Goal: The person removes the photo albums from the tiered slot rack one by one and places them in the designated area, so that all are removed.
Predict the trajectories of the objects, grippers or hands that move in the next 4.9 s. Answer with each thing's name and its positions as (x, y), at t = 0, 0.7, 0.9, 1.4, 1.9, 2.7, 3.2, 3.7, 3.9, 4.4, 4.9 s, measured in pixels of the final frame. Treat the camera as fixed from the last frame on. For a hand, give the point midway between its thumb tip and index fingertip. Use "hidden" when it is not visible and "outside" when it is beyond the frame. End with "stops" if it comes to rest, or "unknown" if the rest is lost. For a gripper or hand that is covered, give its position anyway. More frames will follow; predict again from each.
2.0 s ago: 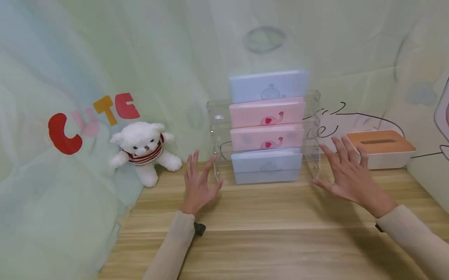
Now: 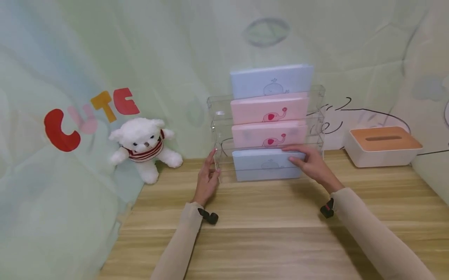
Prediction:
blue whale photo album: (269, 164) (269, 163) (271, 156) (276, 156) (275, 179) (270, 199) (262, 201) (260, 199) (258, 199) (254, 197) (254, 197)
right hand: (276, 154) (279, 149) (281, 142) (292, 139) (288, 159) (279, 173) (270, 176) (268, 176) (266, 178) (262, 180) (260, 182)

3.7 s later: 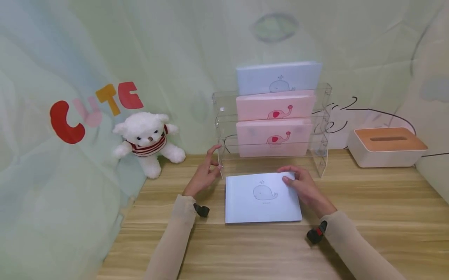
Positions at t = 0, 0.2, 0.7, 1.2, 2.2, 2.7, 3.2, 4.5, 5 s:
right hand: (271, 173) (269, 176) (265, 177) (263, 179) (289, 162) (307, 135) (306, 126) (286, 123) (284, 124)

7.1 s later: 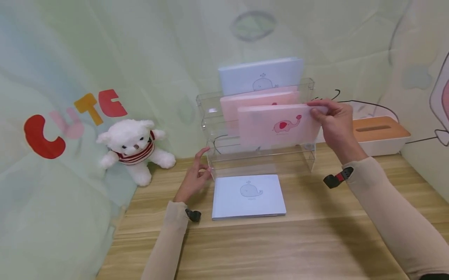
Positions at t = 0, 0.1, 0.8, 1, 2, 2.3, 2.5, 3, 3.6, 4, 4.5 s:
pink elephant photo album: (279, 127) (280, 127) (299, 149) (303, 151) (320, 168) (323, 173) (324, 178) (323, 181) (320, 185) stops
right hand: (299, 105) (300, 107) (319, 126) (322, 129) (335, 141) (335, 144) (335, 148) (333, 152) (328, 159) (325, 161) (324, 162)

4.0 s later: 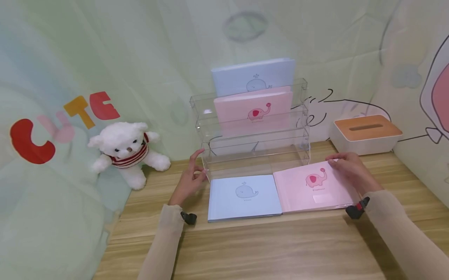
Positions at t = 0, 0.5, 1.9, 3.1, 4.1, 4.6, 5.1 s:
right hand: (320, 160) (319, 161) (314, 128) (294, 105) (284, 94) (275, 91) (266, 93)

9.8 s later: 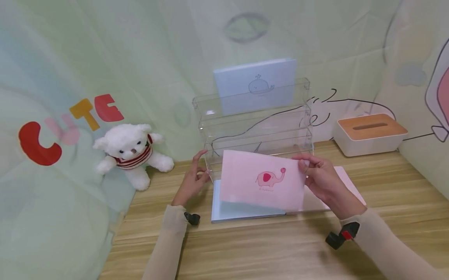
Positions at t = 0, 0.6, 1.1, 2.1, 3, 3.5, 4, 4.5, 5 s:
pink elephant photo album: (264, 180) (260, 201) (256, 211) (254, 229) (252, 246) stops
right hand: (283, 158) (279, 176) (273, 185) (264, 197) (261, 213) (262, 212) (269, 195) (274, 189) (276, 175)

